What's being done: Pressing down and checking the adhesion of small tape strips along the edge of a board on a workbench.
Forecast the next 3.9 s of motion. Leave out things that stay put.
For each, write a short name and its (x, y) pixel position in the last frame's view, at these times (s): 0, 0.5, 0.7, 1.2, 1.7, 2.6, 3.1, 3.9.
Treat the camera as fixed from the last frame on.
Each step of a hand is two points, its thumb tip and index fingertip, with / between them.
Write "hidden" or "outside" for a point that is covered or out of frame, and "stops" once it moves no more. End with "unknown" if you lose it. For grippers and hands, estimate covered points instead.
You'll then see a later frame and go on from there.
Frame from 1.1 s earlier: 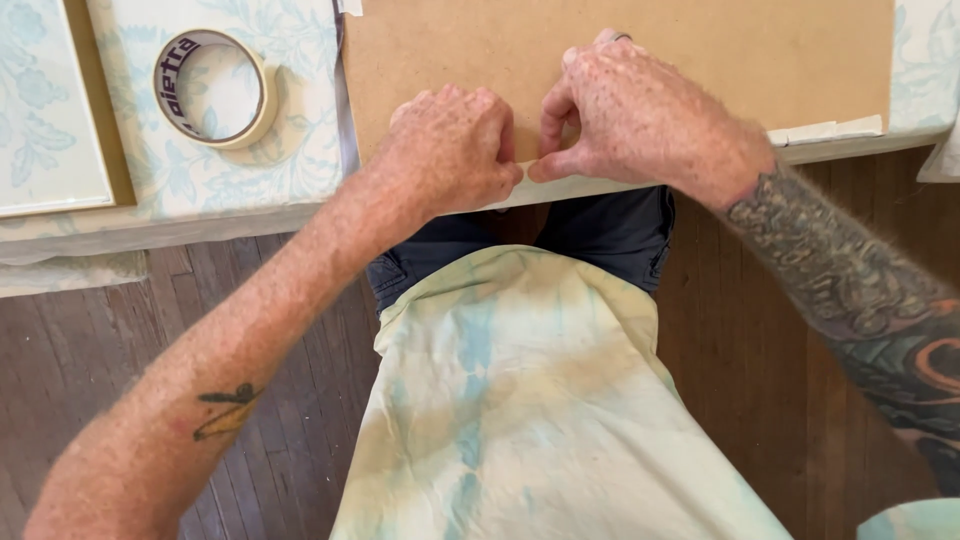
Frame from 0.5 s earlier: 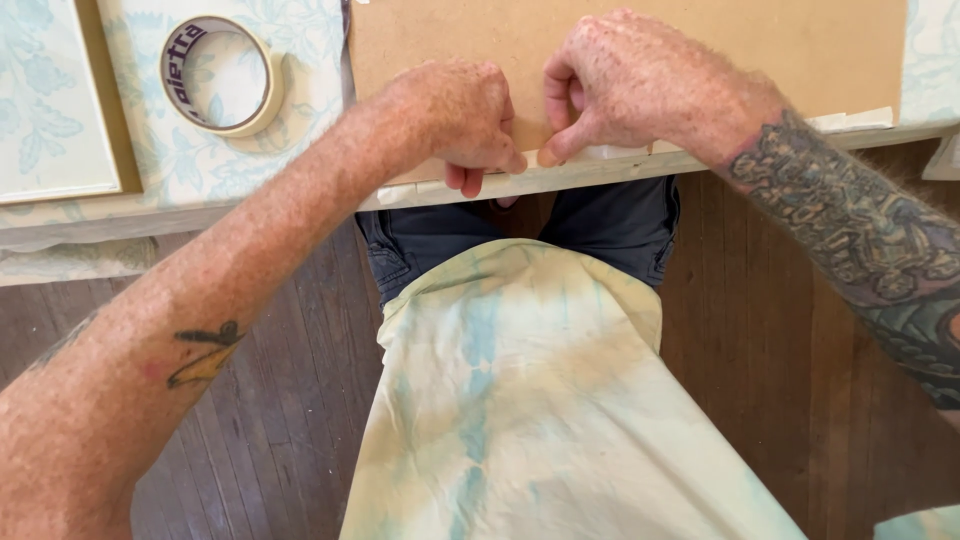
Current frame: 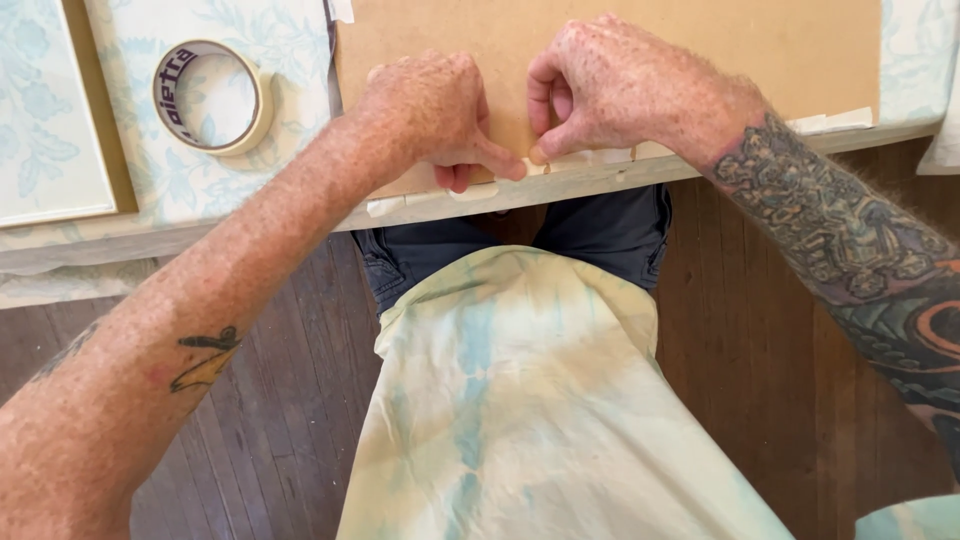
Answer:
small strip of masking tape: (531, 166) (523, 167) (522, 165) (522, 165) (458, 193) (451, 194) (457, 193) (466, 192)
left hand: (519, 171)/(466, 180) (501, 166)/(465, 165) (475, 154)/(462, 176) (456, 218)/(416, 170) (419, 198)/(426, 206) (410, 195)/(421, 202) (416, 196)/(429, 202) (428, 181)/(442, 195)
right hand: (549, 158)/(551, 139) (547, 173)/(555, 136) (557, 147)/(554, 139) (486, 188)/(489, 176) (473, 184)/(475, 191) (469, 179)/(472, 190) (467, 180)/(469, 194) (474, 182)/(474, 194)

